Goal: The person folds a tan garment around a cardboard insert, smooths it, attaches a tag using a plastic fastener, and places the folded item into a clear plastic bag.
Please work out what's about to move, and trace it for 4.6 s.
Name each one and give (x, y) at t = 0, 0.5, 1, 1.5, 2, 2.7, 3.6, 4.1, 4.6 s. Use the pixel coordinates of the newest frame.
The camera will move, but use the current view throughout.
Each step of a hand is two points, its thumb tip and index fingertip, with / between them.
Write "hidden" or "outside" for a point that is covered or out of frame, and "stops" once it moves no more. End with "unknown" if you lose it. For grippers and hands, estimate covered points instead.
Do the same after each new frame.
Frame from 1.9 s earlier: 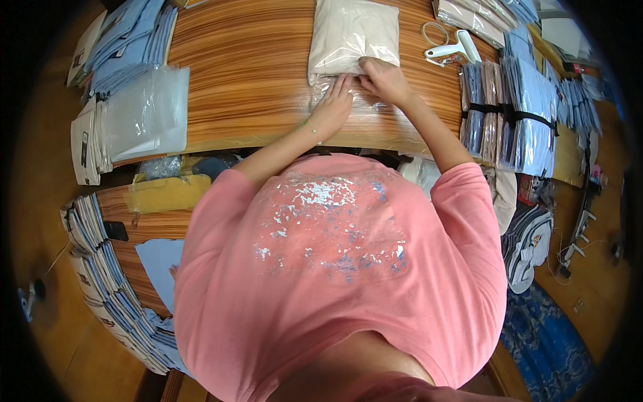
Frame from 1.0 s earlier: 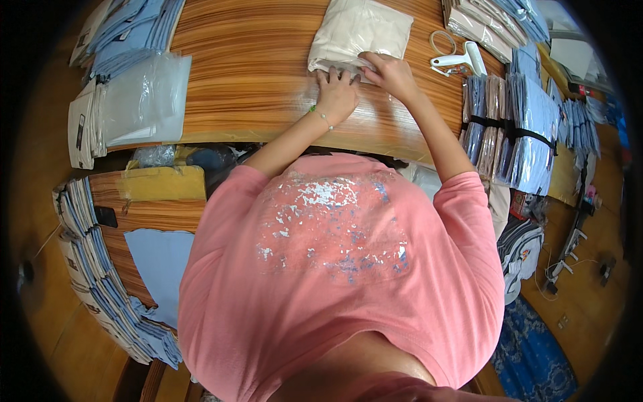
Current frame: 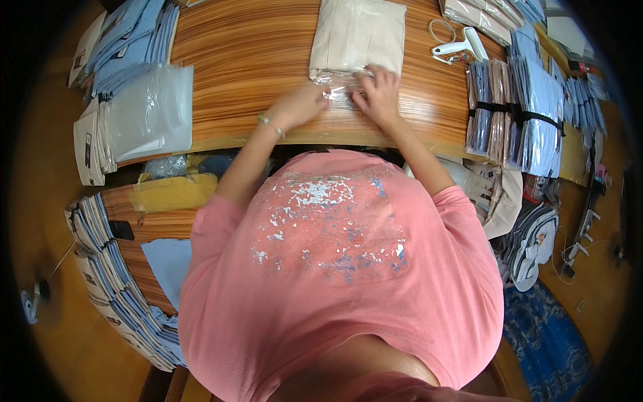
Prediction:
left hand: (329, 103)/(328, 94) (350, 82)/(363, 69) (373, 78)/(386, 71) (379, 87)/(394, 83) (378, 88)/(394, 82) (303, 96)/(309, 86) (308, 42)/(305, 49) (312, 39)/(306, 44) (314, 44)/(311, 35)
right hand: (355, 90)/(357, 73) (319, 103)/(318, 101) (378, 109)/(376, 103) (379, 120)/(380, 115) (381, 144)/(378, 138) (397, 104)/(392, 97) (397, 58)/(395, 61) (395, 59)/(396, 60) (388, 58)/(394, 55)

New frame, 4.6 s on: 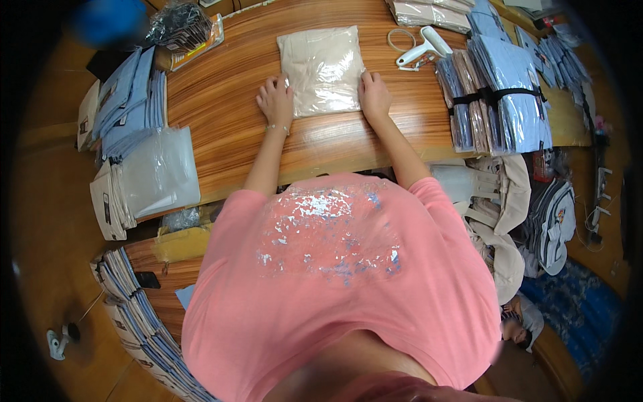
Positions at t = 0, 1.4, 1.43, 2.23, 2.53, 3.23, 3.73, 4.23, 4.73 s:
tan shirt in clear plastic bag: (323, 70) (328, 69) (326, 74) (326, 82) (328, 83) (342, 82) stops
tied bundle of blue shirts: (512, 93) (512, 93) (512, 93) (512, 93) (512, 93) (512, 93) (508, 101) (533, 110) (567, 102)
left hand: (291, 87)/(287, 79) (286, 26)/(277, 26) (286, 31)/(276, 31) (316, 46)/(314, 40) (316, 47)/(313, 41) (321, 42)/(302, 24) (491, 93)/(485, 92) (531, 91)/(522, 83) (568, 81)/(555, 65)
right hand: (360, 83)/(365, 79) (349, 18)/(349, 13) (346, 23)/(346, 18) (314, 52)/(317, 40) (312, 49)/(316, 41) (385, 48)/(387, 31) (541, 95)/(535, 95) (544, 86)/(535, 88) (583, 75)/(569, 74)

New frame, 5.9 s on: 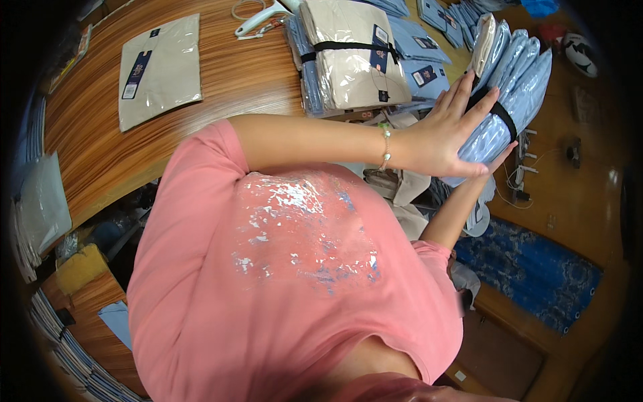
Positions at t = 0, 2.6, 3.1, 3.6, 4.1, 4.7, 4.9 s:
tied bundle of blue shirts: (499, 106) (399, 29) (391, 29) (396, 42) (375, 35) stops
tied bundle of tan and blue shirts: (349, 55) (370, 47) (369, 48) (340, 59) (315, 55) (350, 102) (350, 102)
left hand: (475, 169)/(494, 91) (422, 72)/(375, 43) (422, 75)/(371, 40) (331, 60)/(303, 59) (316, 45)/(299, 47) (280, 36)/(273, 41) (316, 76)/(304, 62)

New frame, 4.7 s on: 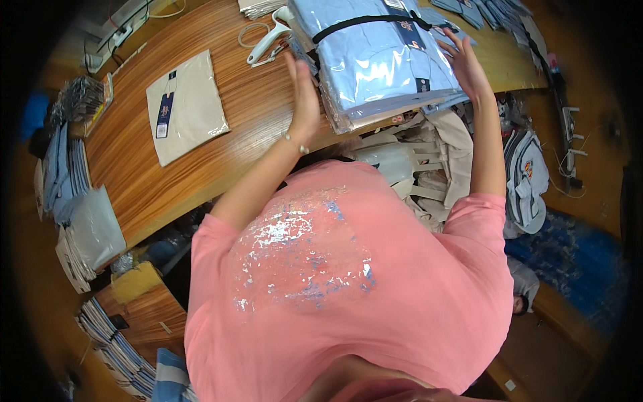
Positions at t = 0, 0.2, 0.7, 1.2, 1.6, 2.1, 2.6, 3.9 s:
tan shirt in clear plastic bag: (187, 108) (187, 108) (187, 108) (187, 108) (187, 108) (182, 114) (197, 136) (190, 134)
left hand: (286, 58)/(286, 62) (328, 92)/(318, 78) (331, 107)/(337, 99) (344, 122)/(328, 98) (346, 118)/(326, 95) (207, 130)/(188, 116) (153, 193)/(138, 193) (131, 249)/(132, 251)
right hand: (465, 39)/(440, 35) (458, 79)/(438, 73) (422, 102)/(413, 96) (412, 104)/(409, 101) (414, 102)/(412, 97) (415, 162)/(398, 101) (186, 144)/(175, 126) (196, 135)/(184, 121)

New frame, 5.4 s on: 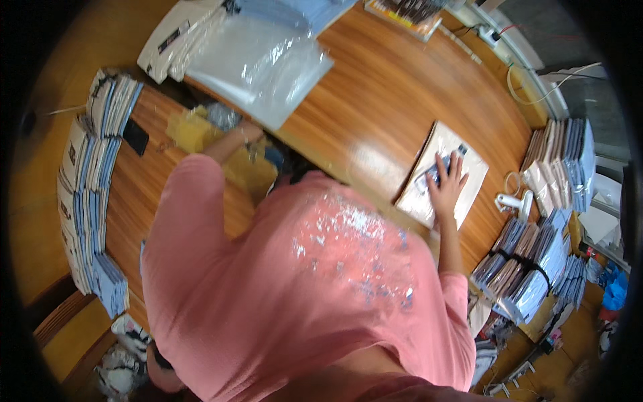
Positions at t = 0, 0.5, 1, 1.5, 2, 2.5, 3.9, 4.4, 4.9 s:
black fabric strap: hidden hidden hidden hidden hidden hidden (460, 127) (432, 150) (426, 168)
left hand: (265, 136)/(263, 132) (249, 130)/(245, 132) (262, 124)/(257, 120) (250, 133)/(249, 128) (257, 129)/(251, 124) (254, 133)/(252, 132) (396, 75)/(390, 83) (374, 110)/(366, 106) (361, 123)/(355, 124)

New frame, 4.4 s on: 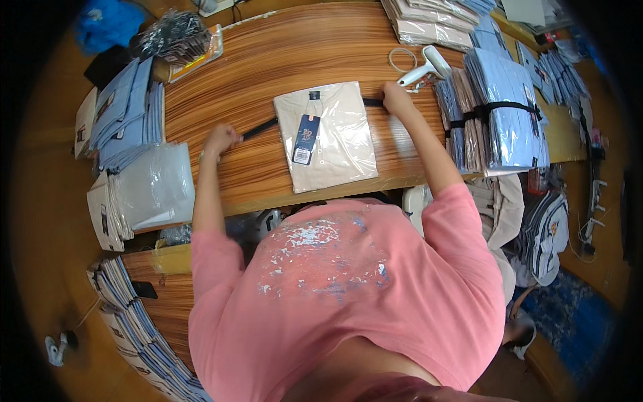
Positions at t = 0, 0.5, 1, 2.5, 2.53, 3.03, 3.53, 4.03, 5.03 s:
black fabric strap: (316, 109) (324, 127) (313, 128) (266, 146) (269, 145) (313, 130) (323, 127) stops
small thread snips: (414, 89) (417, 91) (420, 93) (210, 206) (210, 204) (397, 93) (431, 91) stops
left hand: (244, 134)/(237, 138) (240, 156)/(238, 160) (220, 156)/(220, 159) (205, 192)/(196, 190) (205, 193)/(196, 191) (243, 145)/(236, 135) (232, 149)/(229, 154) (333, 129)/(330, 118) (327, 126)/(320, 137)
right hand: (389, 96)/(384, 95) (414, 98)/(419, 91) (409, 94)/(408, 89) (210, 178)/(213, 190) (210, 179)/(212, 189) (394, 94)/(403, 85) (411, 110)/(415, 109) (328, 132)/(320, 125) (359, 137)/(359, 133)

